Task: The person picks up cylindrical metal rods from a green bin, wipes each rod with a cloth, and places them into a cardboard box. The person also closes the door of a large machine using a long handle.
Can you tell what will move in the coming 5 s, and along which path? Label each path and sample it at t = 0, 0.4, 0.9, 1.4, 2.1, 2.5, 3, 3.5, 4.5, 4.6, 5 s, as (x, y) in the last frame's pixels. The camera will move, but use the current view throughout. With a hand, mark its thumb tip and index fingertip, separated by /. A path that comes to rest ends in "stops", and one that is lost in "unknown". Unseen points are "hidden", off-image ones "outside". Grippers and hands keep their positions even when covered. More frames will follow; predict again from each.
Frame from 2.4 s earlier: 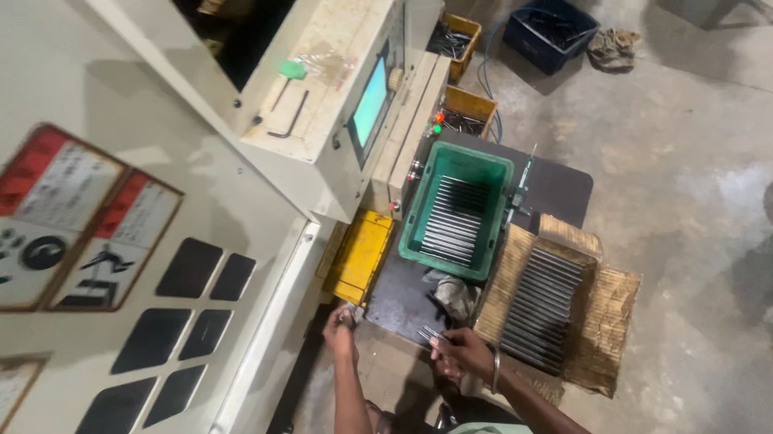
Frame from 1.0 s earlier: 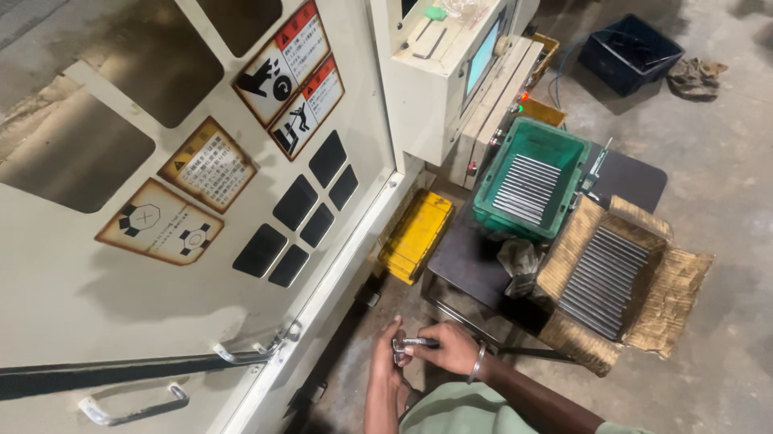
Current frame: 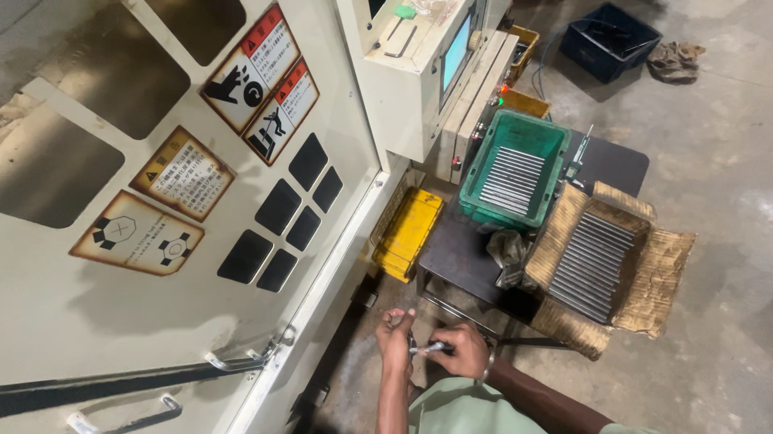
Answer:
bunch of shiny metal rods: (434, 347) (423, 338) (426, 338) (422, 343) (420, 343) (423, 347) (423, 327) (426, 319) (420, 320) (417, 318) (417, 325)
small square metal gauge: (409, 345) (401, 345) (407, 345) (397, 346) (406, 344) (406, 339) (406, 334) (411, 324) (398, 323) (405, 321) (406, 331)
left hand: (408, 313)/(401, 314) (404, 313)/(407, 319) (414, 314)/(413, 316) (398, 315)/(397, 320) (409, 317)/(409, 320) (419, 321)/(415, 319) (404, 303)/(406, 306) (412, 293)/(411, 292) (389, 297)/(387, 292) (398, 291)/(400, 287) (406, 299)/(402, 293)
right hand: (423, 356)/(435, 351) (413, 348)/(415, 348) (415, 347)/(418, 344) (410, 356)/(416, 351) (410, 352)/(411, 344) (411, 370)/(422, 355) (409, 337)/(409, 336) (415, 329)/(418, 325) (409, 337)/(415, 318) (403, 326)/(400, 319) (406, 333)/(403, 322)

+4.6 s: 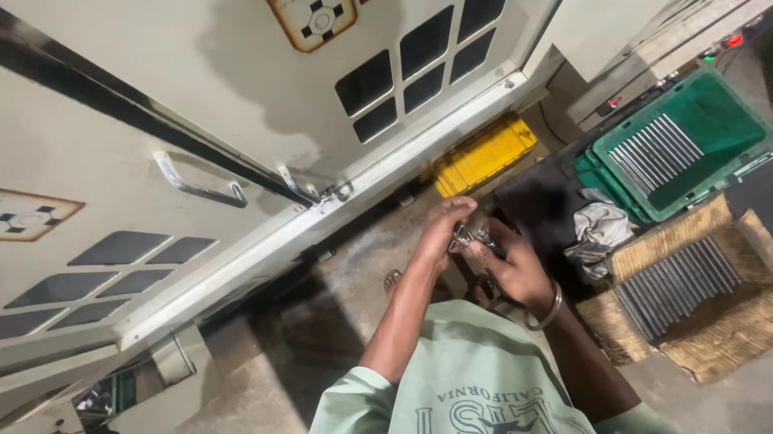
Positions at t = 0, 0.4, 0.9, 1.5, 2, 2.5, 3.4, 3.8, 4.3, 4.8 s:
bunch of shiny metal rods: (488, 242) (480, 248) (480, 260) (476, 241) (476, 244) (477, 241) (476, 248) (481, 250) (480, 249) (504, 242)
small square metal gauge: (459, 237) (459, 247) (453, 242) (447, 237) (448, 240) (451, 242) (457, 245) (454, 245) (465, 252) (482, 238)
left hand: (470, 206)/(472, 203) (477, 218)/(475, 210) (481, 226)/(478, 212) (452, 211)/(457, 208) (456, 208)/(459, 208) (470, 220)/(470, 209) (468, 221)/(461, 213) (466, 209)/(462, 208) (474, 228)/(472, 223) (499, 240)/(491, 224)
right hand: (471, 242)/(468, 233) (465, 249)/(465, 238) (455, 273)/(465, 254) (465, 244)/(463, 240) (466, 249)/(465, 249) (464, 247)/(468, 245) (464, 255)/(469, 248) (466, 252)/(470, 248) (463, 256)/(466, 243) (494, 250)/(498, 215)

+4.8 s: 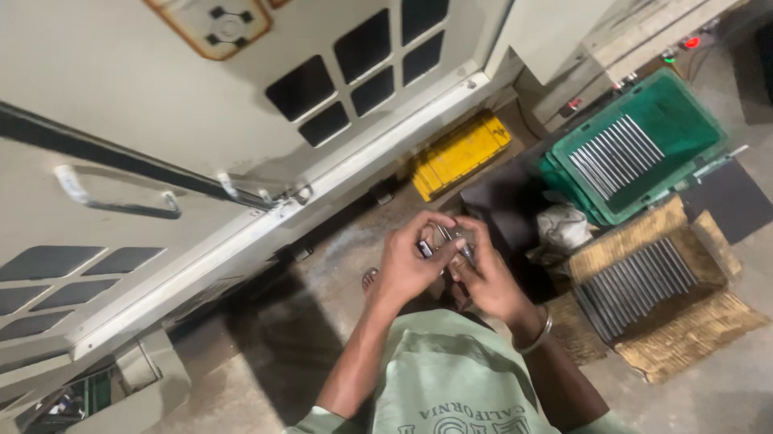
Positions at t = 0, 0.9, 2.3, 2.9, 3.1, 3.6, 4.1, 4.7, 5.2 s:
bunch of shiny metal rods: (460, 247) (569, 232) (561, 183) hidden hidden hidden hidden hidden hidden
small square metal gauge: (426, 247) (476, 241) (510, 198) stops
dirty white cloth rag: (562, 231) (562, 231) (562, 231) (560, 227) (564, 233) (525, 246) (499, 237) (412, 226) (386, 242)
left hand: (454, 246)/(446, 229) (465, 224)/(464, 228) (504, 218)/(485, 210) (545, 249)/(531, 223) (549, 263)/(546, 231) (501, 258)/(506, 250) (446, 219)/(459, 222) (403, 206)/(413, 206) (402, 208)/(396, 203)
right hand: (450, 255)/(455, 220) (573, 208)/(560, 200) (571, 181)/(555, 162) (597, 183)/(589, 165) (606, 229)/(605, 218) (501, 272)/(521, 225) (518, 227)/(530, 209) (406, 252)/(406, 219) (471, 219)/(469, 198)

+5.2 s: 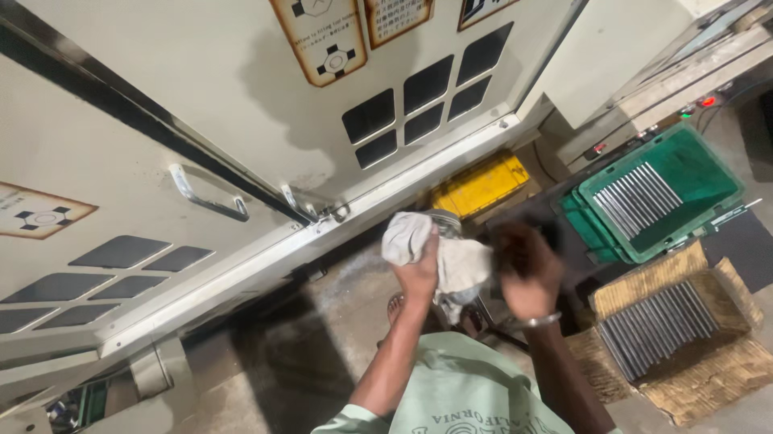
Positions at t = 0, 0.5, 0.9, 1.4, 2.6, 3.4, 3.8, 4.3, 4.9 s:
dirty white cloth rag: (437, 258) (491, 260) (397, 251) (477, 298) (538, 277) (419, 273) (457, 298) (510, 273) (552, 272)
left hand: (439, 231)/(434, 226) (435, 231)/(450, 226) (363, 213)/(365, 211) (495, 271)/(508, 257) (501, 279)/(503, 255) (409, 238)/(422, 232) (470, 285)/(482, 265) (495, 288)/(494, 272) (478, 286)/(482, 281)
right hand: (503, 247)/(503, 226) (445, 247)/(446, 217) (441, 297)/(433, 278) (470, 282)/(508, 234) (566, 251)/(560, 224) (428, 338)/(437, 271) (450, 332)/(485, 250) (507, 275)/(525, 251) (562, 259)/(576, 247)

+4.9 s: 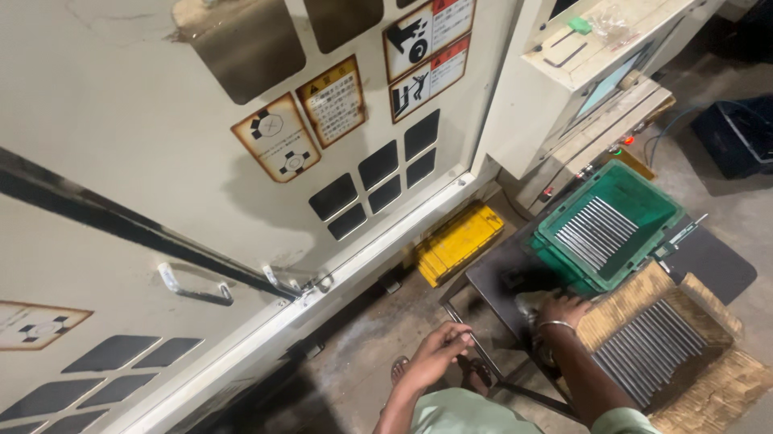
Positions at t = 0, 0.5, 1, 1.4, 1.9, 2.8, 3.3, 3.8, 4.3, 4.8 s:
sliding machine door with windows and four warning labels: (338, 125) (338, 125) (338, 125) (338, 125) (338, 125) (341, 123) (371, 125) (367, 126) (377, 117) (373, 115)
sliding machine door with windows and three warning labels: (48, 313) (48, 313) (48, 313) (48, 313) (48, 313) outside outside outside outside outside
left hand: (466, 336)/(470, 330) (463, 331)/(467, 328) (454, 333)/(460, 329) (400, 321)/(403, 312) (305, 318)/(259, 308) (281, 295)/(244, 286) (278, 277)/(267, 284) (287, 271)/(274, 277) (296, 266)/(276, 268) (295, 265)/(277, 266)
right hand: (546, 297)/(556, 283) (492, 328)/(500, 308) (492, 309)/(502, 302) (448, 335)/(442, 331) (374, 325)/(366, 298) (324, 300)/(305, 275) (299, 294)/(297, 290) (300, 271)/(295, 274) (307, 256)/(300, 262) (309, 265)/(307, 270)

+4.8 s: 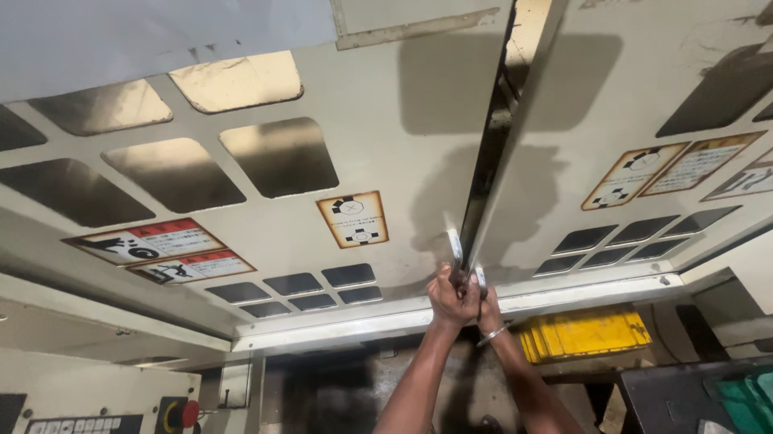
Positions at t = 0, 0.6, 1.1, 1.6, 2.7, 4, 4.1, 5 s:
sliding machine door with windows and four warning labels: (679, 183) (675, 179) (675, 176) (668, 176) (671, 174) (665, 194) (669, 193) (674, 176)
sliding machine door with windows and three warning labels: (296, 199) (281, 188) (277, 184) (281, 173) (284, 164) (284, 223) (286, 221) (273, 182)
left hand: (474, 276)/(457, 268) (474, 274)/(454, 266) (475, 273)/(450, 260) (478, 272)/(456, 258) (472, 261)/(454, 253) (470, 290)/(461, 286) (469, 288)/(461, 283) (465, 273)/(455, 263)
right hand: (466, 281)/(458, 283) (478, 279)/(461, 272) (468, 269)/(452, 273) (465, 254)/(445, 243) (468, 244)/(445, 228) (468, 285)/(454, 274) (468, 285)/(455, 280) (459, 268)/(447, 268)

